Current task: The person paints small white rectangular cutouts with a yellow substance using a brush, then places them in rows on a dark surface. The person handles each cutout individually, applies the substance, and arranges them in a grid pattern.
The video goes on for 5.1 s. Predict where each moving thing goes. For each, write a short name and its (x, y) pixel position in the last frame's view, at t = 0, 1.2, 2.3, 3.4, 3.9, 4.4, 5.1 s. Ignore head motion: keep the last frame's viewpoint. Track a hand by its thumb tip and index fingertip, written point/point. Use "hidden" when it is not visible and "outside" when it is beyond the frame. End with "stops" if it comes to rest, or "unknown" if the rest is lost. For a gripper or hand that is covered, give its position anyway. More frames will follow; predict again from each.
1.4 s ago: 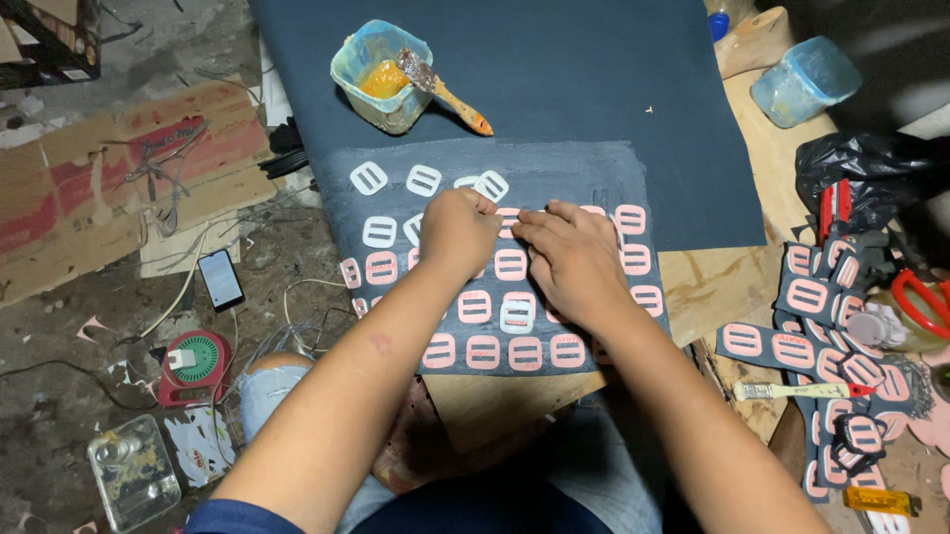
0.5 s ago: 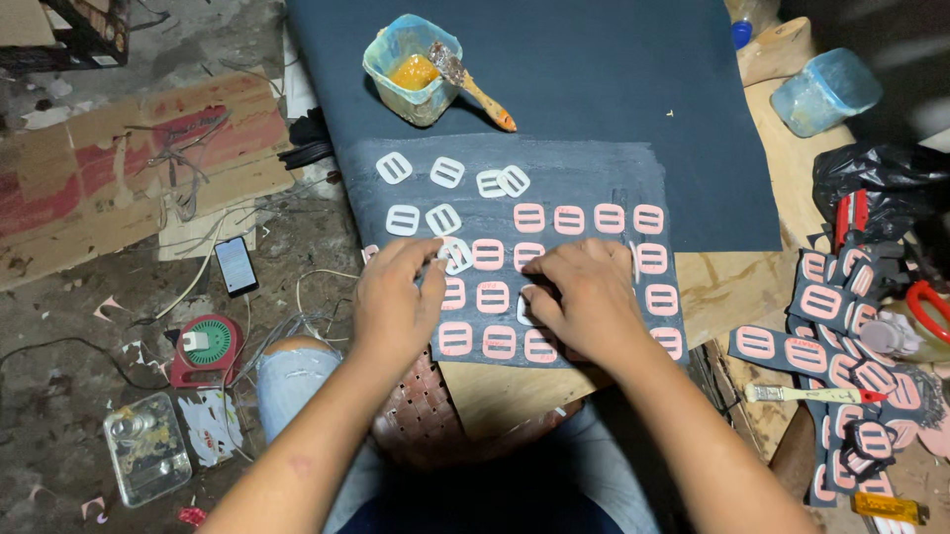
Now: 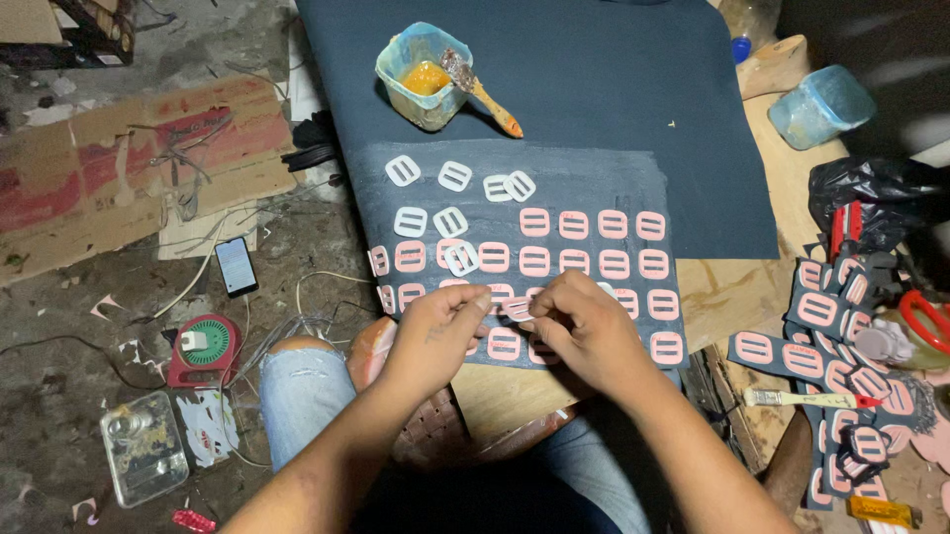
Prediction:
pink and white slotted cutout: (518, 309) (504, 231) (492, 221) stops
pink and white slotted cutout: (606, 292) hidden (621, 261) hidden (584, 233) (559, 280) (524, 346)
left hand: (487, 302)/(494, 295) (491, 214)/(492, 205) (482, 203)/(473, 189) (479, 202)/(473, 188) (436, 194)/(427, 186) (486, 329)/(506, 323) (500, 375)/(509, 353)
right hand: (532, 324)/(542, 313) (548, 248)/(550, 234) (542, 261)/(548, 248) (503, 259)/(501, 232) (492, 263)/(487, 231) (540, 327)/(515, 345) (547, 343)/(545, 327)

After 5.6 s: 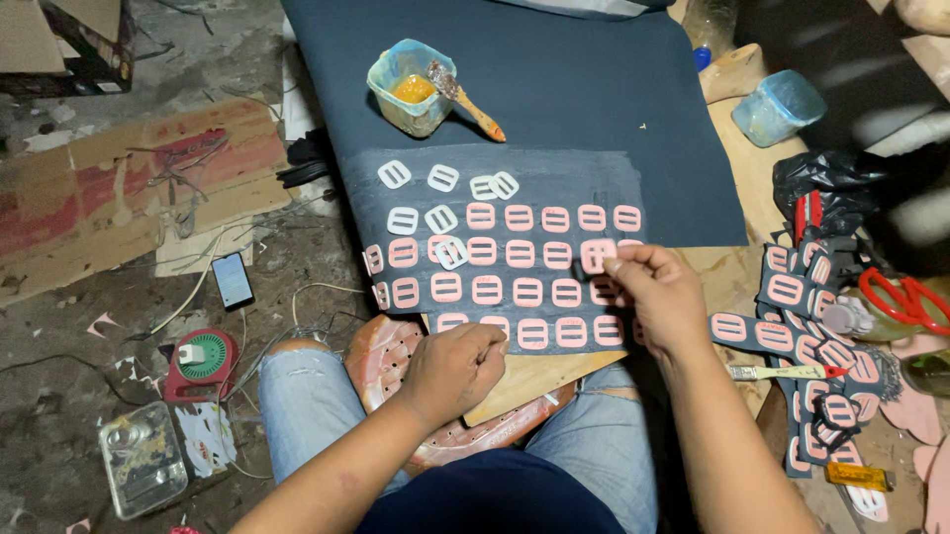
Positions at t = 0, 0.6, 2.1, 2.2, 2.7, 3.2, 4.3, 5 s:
pink and white slotted cutout: (598, 257) (626, 197) (607, 201) (607, 202) (610, 200) stops
pink and white slotted cutout: (503, 185) (503, 185) (503, 185) (503, 185) (503, 185) (503, 185) (567, 234) (619, 190)
pink and white slotted cutout: (484, 187) (484, 187) (484, 187) (484, 187) (484, 187) (484, 187) (550, 223) (549, 225)
left hand: (501, 350)/(502, 341) (552, 266)/(552, 253) (543, 271)/(542, 261) (543, 271)/(542, 260) (546, 271)/(544, 260) (549, 267)/(546, 259) (536, 233)/(527, 219) (532, 238)/(532, 231)
right hand: (614, 261)/(619, 251) (641, 193)/(644, 184) (618, 190)/(628, 180) (618, 191)/(628, 181) (618, 192)/(634, 182) (616, 193)/(621, 191) (562, 253)/(560, 246) (626, 197)/(625, 183)

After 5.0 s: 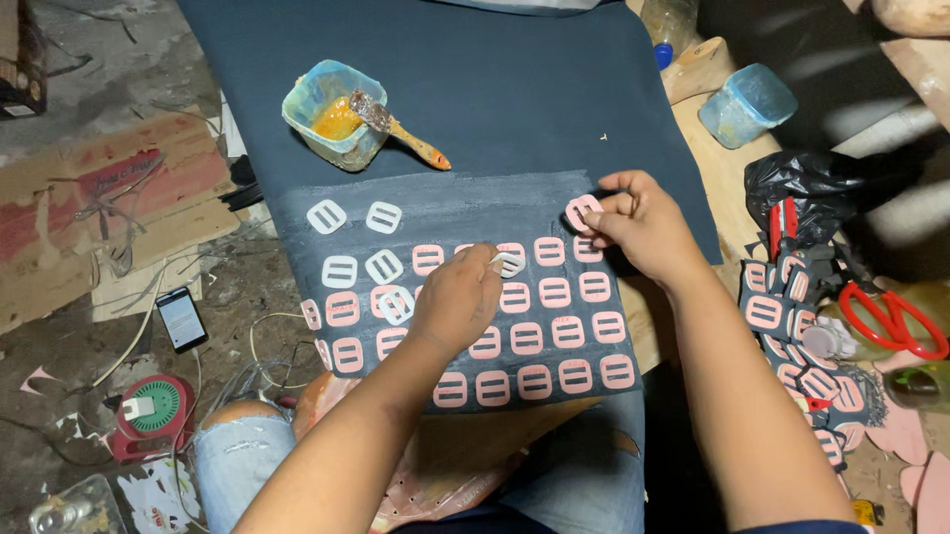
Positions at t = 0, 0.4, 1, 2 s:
pink and white slotted cutout: (583, 214) (552, 209) (547, 214) (546, 215)
right hand: (593, 212)/(592, 196) (559, 198)/(549, 189) (556, 195)/(552, 182) (551, 194)/(554, 184)

